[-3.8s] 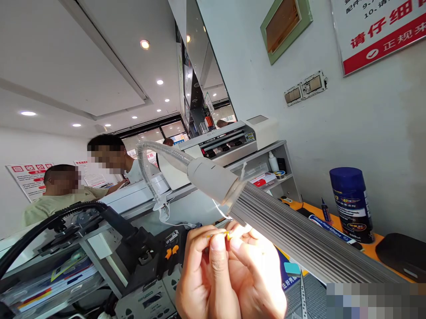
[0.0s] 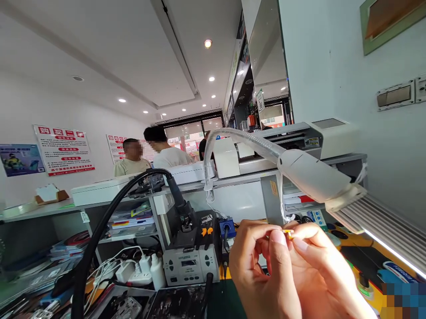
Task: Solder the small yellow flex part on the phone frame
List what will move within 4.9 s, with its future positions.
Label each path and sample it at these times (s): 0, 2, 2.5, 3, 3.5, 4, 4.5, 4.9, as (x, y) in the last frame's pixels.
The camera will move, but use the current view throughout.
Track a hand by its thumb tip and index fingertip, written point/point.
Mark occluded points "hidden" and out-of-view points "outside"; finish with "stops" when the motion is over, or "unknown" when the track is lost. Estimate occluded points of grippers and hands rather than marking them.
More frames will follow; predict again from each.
small yellow flex cable: (288, 233) (290, 229) (292, 230) (293, 232) (210, 293) outside hidden outside
left hand: (275, 231)/(287, 243) (288, 229)/(286, 233) (290, 231)/(289, 236) (283, 231)/(287, 237) (206, 302)/(211, 304) outside unknown

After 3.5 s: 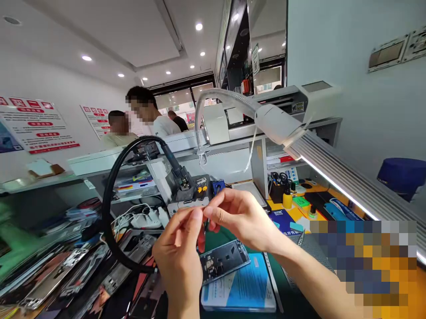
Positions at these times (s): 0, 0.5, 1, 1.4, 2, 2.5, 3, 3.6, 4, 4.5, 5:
small yellow flex cable: (203, 208) outside outside outside (237, 301) (230, 300) (230, 308) (230, 307) (228, 307) stops
yellow squeeze bottle with black nozzle: (288, 200) (288, 200) (288, 200) (288, 200) (286, 200) (280, 265) outside outside outside outside outside
left hand: (201, 213)/(204, 216) outside outside outside (232, 307)/(239, 311) (223, 301)/(236, 316) (222, 310)/outside (222, 311)/outside stops
right hand: (204, 213)/(209, 215) outside outside (297, 254)/(299, 254) (281, 196)/(287, 194) (268, 260)/(273, 257) outside outside outside outside outside

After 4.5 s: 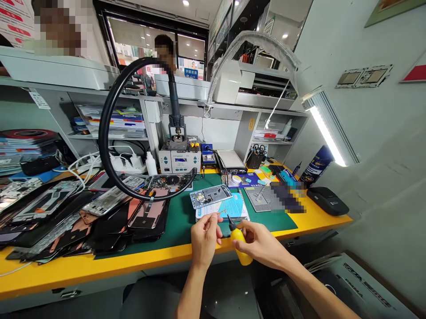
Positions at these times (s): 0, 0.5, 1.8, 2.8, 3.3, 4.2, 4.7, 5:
small yellow flex cable: (222, 213) (222, 213) (224, 214) (232, 216) (236, 216) (238, 216) (237, 217) (231, 218)
yellow squeeze bottle with black nozzle: (241, 245) (240, 246) hidden (261, 167) stops
left hand: (218, 213)/(222, 219) (218, 213)/(222, 220) (223, 213)/(222, 222) (229, 216)/(230, 225) (235, 217)/(234, 226) (238, 219)/(238, 222) (238, 214)/(235, 223) unknown

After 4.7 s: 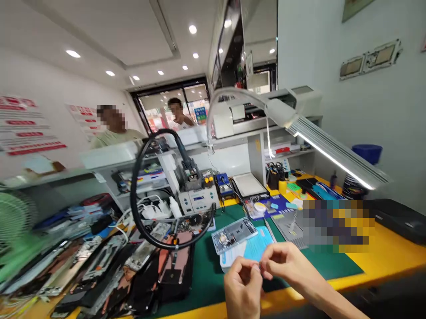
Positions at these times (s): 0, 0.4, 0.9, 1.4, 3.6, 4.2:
small yellow flex cable: (260, 264) (253, 265) (259, 281) (266, 289) (244, 266) (246, 263)
right hand: (259, 264)/(263, 270) (253, 263)/(255, 272) (258, 283)/(259, 285) (269, 293)/(267, 293) (239, 266)/(245, 271) (250, 269)/(249, 268)

